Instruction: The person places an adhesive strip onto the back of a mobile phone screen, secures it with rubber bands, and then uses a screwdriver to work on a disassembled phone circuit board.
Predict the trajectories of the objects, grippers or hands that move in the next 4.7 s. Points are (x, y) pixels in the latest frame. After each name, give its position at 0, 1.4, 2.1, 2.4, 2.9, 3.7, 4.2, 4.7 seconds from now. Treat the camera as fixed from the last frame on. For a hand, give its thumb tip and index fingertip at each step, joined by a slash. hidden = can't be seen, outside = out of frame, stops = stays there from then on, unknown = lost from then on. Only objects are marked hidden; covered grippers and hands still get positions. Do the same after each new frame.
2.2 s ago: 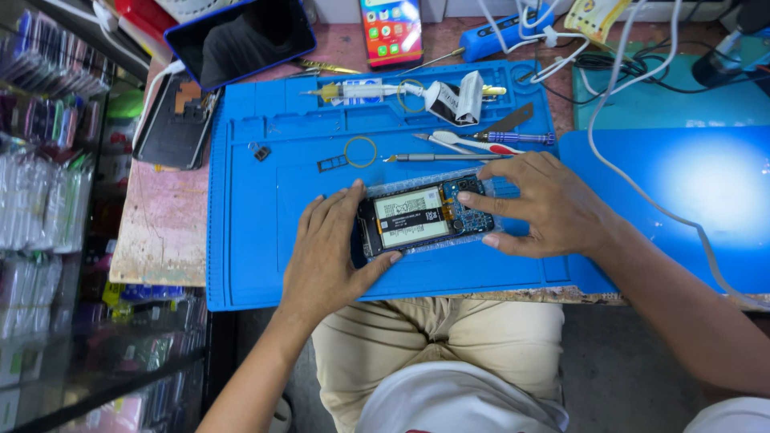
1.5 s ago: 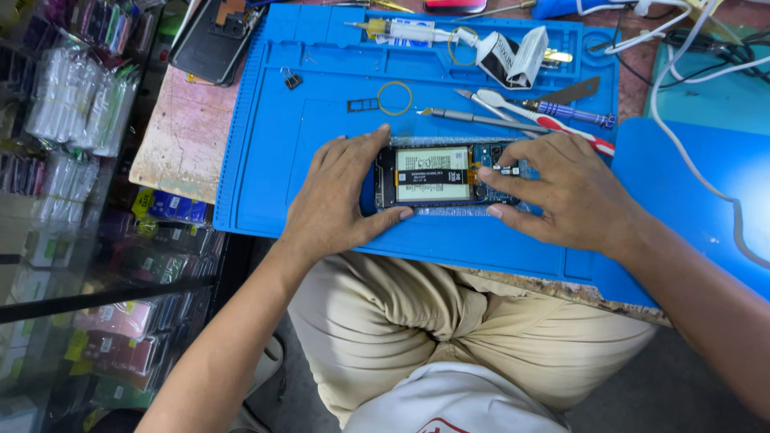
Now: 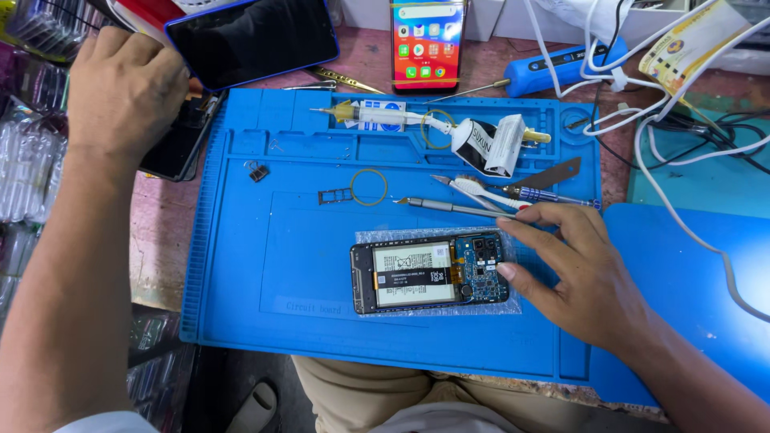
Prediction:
opened phone with exposed battery: (427, 272) (427, 293) (430, 296) (438, 303) (438, 308) (438, 306) stops
small blue circuit board: (481, 267) (476, 292) (484, 293) (488, 314) (488, 316) (484, 319) (487, 310) (490, 301)
white charging cable: hidden (134, 325) (134, 329) (158, 349) stops
left hand: (177, 85)/(161, 84) (322, 319)/(339, 289) (343, 328)/(345, 282) (438, 356)/(395, 281) (424, 351)/(385, 279) (429, 345)/(367, 267) (433, 345)/(369, 265) (432, 343)/(374, 266)
right hand: (507, 273)/(505, 225) (481, 321)/(475, 269) (495, 315)/(487, 266) (490, 296)/(487, 280) (484, 294)/(482, 278) (485, 300)/(478, 281) (493, 318)/(483, 301) (512, 287)/(503, 263)

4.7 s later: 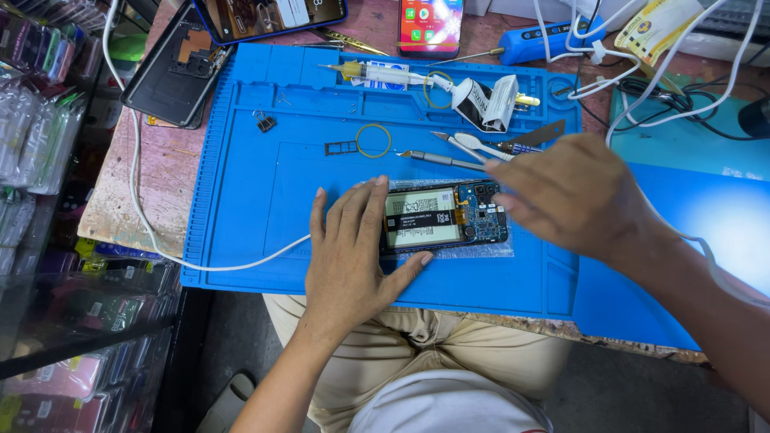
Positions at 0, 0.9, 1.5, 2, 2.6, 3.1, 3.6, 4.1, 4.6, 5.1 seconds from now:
blue precision screwdriver: (520, 149) (520, 149) (517, 136) hidden hidden hidden hidden hidden (585, 77) (599, 66)
red and white toothbrush: (484, 148) (484, 148) (516, 138) (497, 124) (514, 81) (541, 40) (564, 75) stops
metal craft knife with brass tip: (443, 160) (443, 160) (443, 160) (472, 154) (485, 137) (520, 108) (545, 134) stops
slim silver scalpel: (462, 147) (462, 147) (486, 140) (488, 128) (546, 120) stops
crumpled black and white glue tube: (484, 102) (484, 102) (484, 102) (486, 85) (485, 70) (503, 77) stops
left hand: (427, 258)/(378, 179) (431, 249)/(405, 176) (435, 250)/(409, 177) (437, 252)/(409, 181) (437, 251)/(410, 180) (438, 252)/(411, 179) (436, 251)/(418, 190) (437, 251)/(424, 197) stops
right hand: (503, 200)/(496, 174) (556, 151)/(556, 137) (521, 180)/(534, 161) (524, 154)/(514, 123) (546, 116)/(552, 106) (568, 74)/(568, 53) (551, 146)/(539, 108) (574, 96)/(571, 78) (595, 96)/(606, 66) (634, 71)/(653, 51)

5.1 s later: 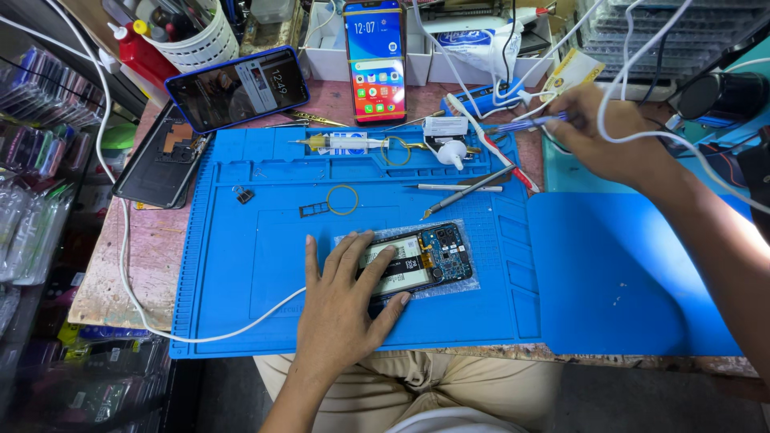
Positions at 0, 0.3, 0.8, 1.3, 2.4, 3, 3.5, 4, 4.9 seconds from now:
blue precision screwdriver: (525, 125) (561, 167) (515, 211) (470, 203) (451, 208) (455, 205) (450, 210) (465, 204) (492, 164)
left hand: (406, 297)/(388, 249) (405, 297)/(387, 249) (406, 294)/(388, 247) (405, 295)/(389, 248) (406, 296)/(388, 249) (403, 297)/(386, 251) (402, 297)/(385, 251) (404, 294)/(385, 245) (311, 173)/(298, 173)
right hand: (550, 127)/(561, 111) (572, 151)/(581, 141) (504, 219)/(519, 183) (451, 216)/(460, 184) (439, 218)/(447, 198) (447, 201)/(433, 168) (444, 213)/(429, 178) (467, 202)/(459, 175) (497, 179)/(499, 162)

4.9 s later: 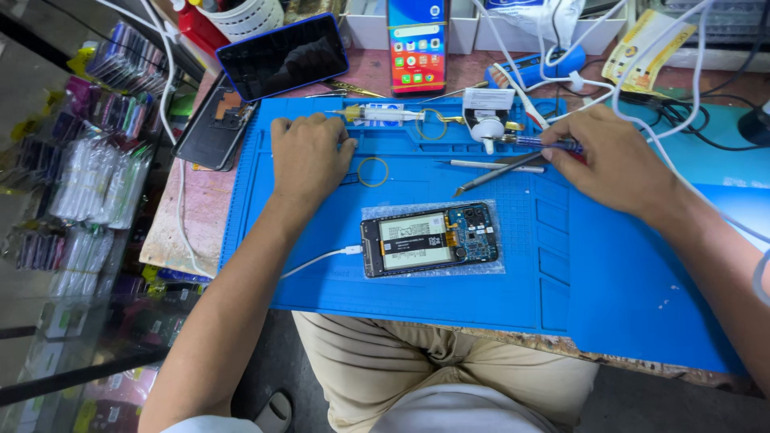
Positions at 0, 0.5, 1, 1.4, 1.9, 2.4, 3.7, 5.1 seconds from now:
opened phone with exposed battery: (428, 239) (428, 239) (428, 239) (428, 239) (428, 239) (429, 254) (478, 284) (312, 183)
small blue circuit board: (474, 232) (474, 232) (474, 232) (474, 232) (474, 232) (470, 250) hidden (486, 226)
white charging cable: (196, 267) (196, 267) (185, 292) (188, 293) (169, 314) stops
blue precision screwdriver: (539, 142) (541, 140) (542, 138) (537, 165) stops
left hand: (352, 143)/(339, 143) (394, 200)/(382, 188) (370, 277)/(363, 239) (361, 264)/(363, 244) (345, 293)/(350, 265) (428, 293)/(423, 222) (428, 261)/(513, 284) (320, 222)/(305, 188)
right hand: (545, 160)/(550, 140) (533, 155)/(517, 130) (532, 147)/(536, 112) (492, 214)/(482, 188) (511, 206)/(500, 186) (507, 204)/(496, 186) (545, 192)/(493, 192) (502, 234)/(491, 211)

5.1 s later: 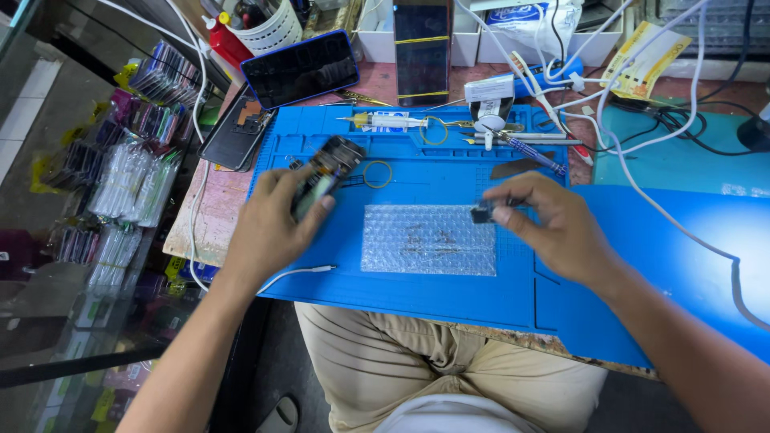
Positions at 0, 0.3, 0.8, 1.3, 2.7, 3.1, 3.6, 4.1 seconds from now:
opened phone with exposed battery: (322, 176) (299, 164) (291, 172) stops
small blue circuit board: (486, 212) (461, 225) (493, 174) (492, 162) (484, 171) (484, 176) (624, 257) (716, 308)
long white power cord: (710, 248) (710, 248) (710, 248) (710, 248) (710, 248) (710, 248) (710, 248) outside
left hand: (329, 208)/(316, 177) (315, 189)/(291, 148) (469, 181)/(473, 180) (483, 174)/(487, 166) (485, 179)/(489, 175) (487, 189)/(489, 182) (615, 271)/(615, 218) (699, 339)/(704, 250)
right hand: (500, 218)/(490, 195) (489, 240)/(476, 230) (517, 202)/(513, 167) (518, 177)/(508, 163) (508, 185)/(499, 165) (524, 188)/(554, 126) outside/(659, 404) outside

